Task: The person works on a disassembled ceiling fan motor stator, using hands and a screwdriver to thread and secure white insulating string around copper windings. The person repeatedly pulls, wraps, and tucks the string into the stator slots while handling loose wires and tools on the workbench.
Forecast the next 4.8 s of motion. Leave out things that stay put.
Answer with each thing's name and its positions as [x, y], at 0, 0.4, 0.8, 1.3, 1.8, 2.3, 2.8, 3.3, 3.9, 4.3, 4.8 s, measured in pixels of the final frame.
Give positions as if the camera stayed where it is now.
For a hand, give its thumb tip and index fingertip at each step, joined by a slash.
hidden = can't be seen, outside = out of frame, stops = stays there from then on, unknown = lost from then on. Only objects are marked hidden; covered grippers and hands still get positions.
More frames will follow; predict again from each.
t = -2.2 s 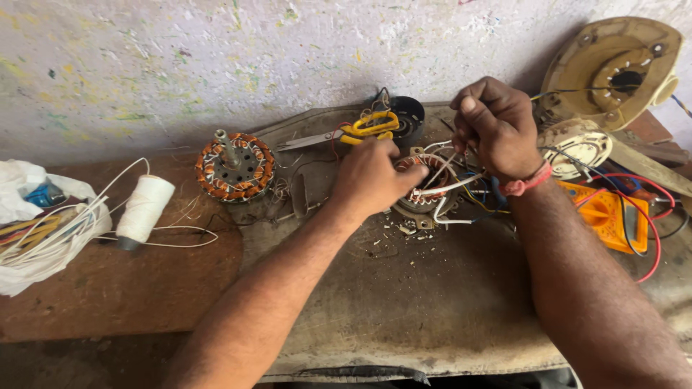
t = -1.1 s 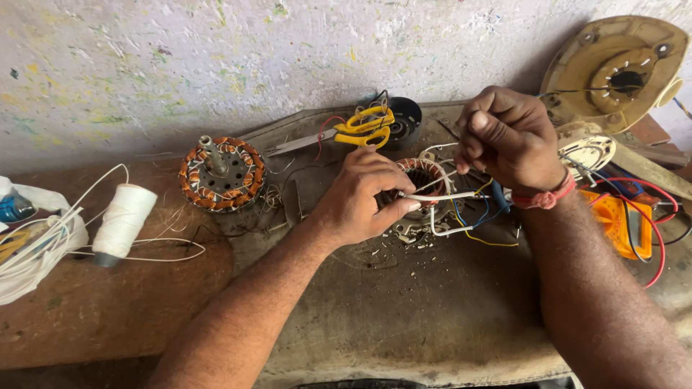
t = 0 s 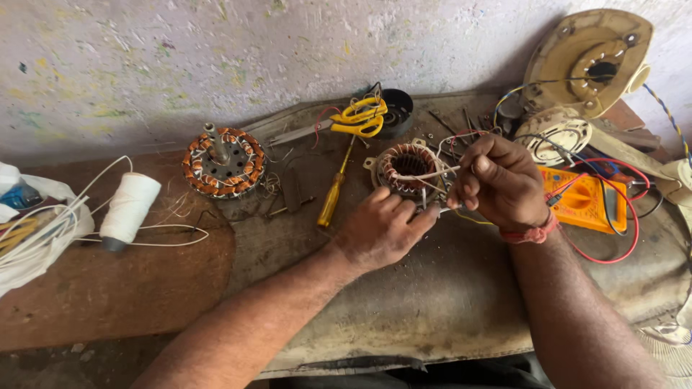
white binding string: [432, 186] [429, 181] [421, 186] [419, 187] [412, 182] [411, 181] [412, 179] [422, 177] [419, 192] [417, 202] [426, 227]
left hand: [425, 227]/[433, 209] [423, 215]/[427, 205] [410, 198]/[415, 190] [407, 192]/[403, 182] [409, 189]/[404, 173] [406, 180]/[401, 176] [400, 186]/[408, 180] [406, 184]/[404, 185] [408, 180]/[406, 179] [408, 180]/[407, 178] [407, 187]/[406, 175]
right hand: [485, 158]/[471, 162] [479, 157]/[469, 164] [441, 199]/[438, 180] [420, 196]/[421, 170] [419, 189]/[419, 175] [421, 194]/[418, 178] [424, 190]/[419, 178] [435, 180]/[438, 175] [427, 201]/[433, 212] [410, 250]/[411, 243] [437, 186]/[445, 159]

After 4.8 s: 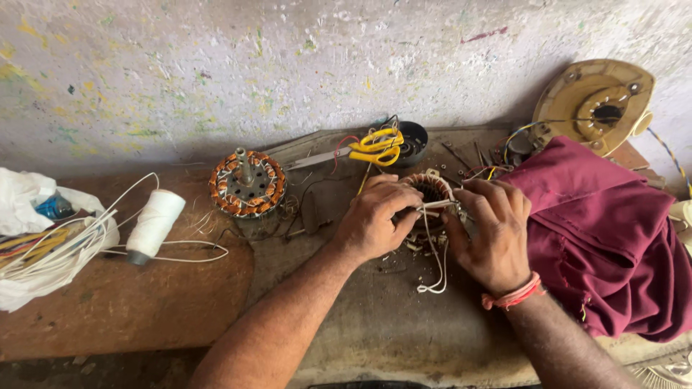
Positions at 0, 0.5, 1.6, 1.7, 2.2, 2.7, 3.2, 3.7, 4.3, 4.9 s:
white binding string: [436, 254] [438, 249] [438, 249] [438, 249] [435, 266] [434, 267] [433, 268] [433, 266] [438, 257] [436, 246]
right hand: [448, 214]/[456, 188] [444, 208]/[443, 195] [457, 213]/[443, 199] [458, 212]/[443, 198] [434, 223]/[438, 203] [431, 220]/[434, 202] [432, 219]/[430, 203] [432, 225]/[429, 205] [445, 213]/[451, 196] [452, 203]/[446, 195]

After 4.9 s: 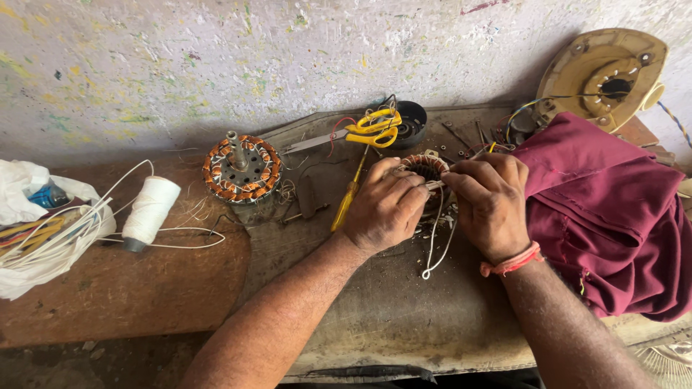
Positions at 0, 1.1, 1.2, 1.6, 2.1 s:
white binding string: [437, 229] [441, 236] [429, 234] [495, 235] [545, 168]
right hand: [453, 186]/[446, 177] [438, 205]/[433, 210] [427, 228]/[419, 222] [506, 305]/[507, 297] [600, 140]/[596, 123]

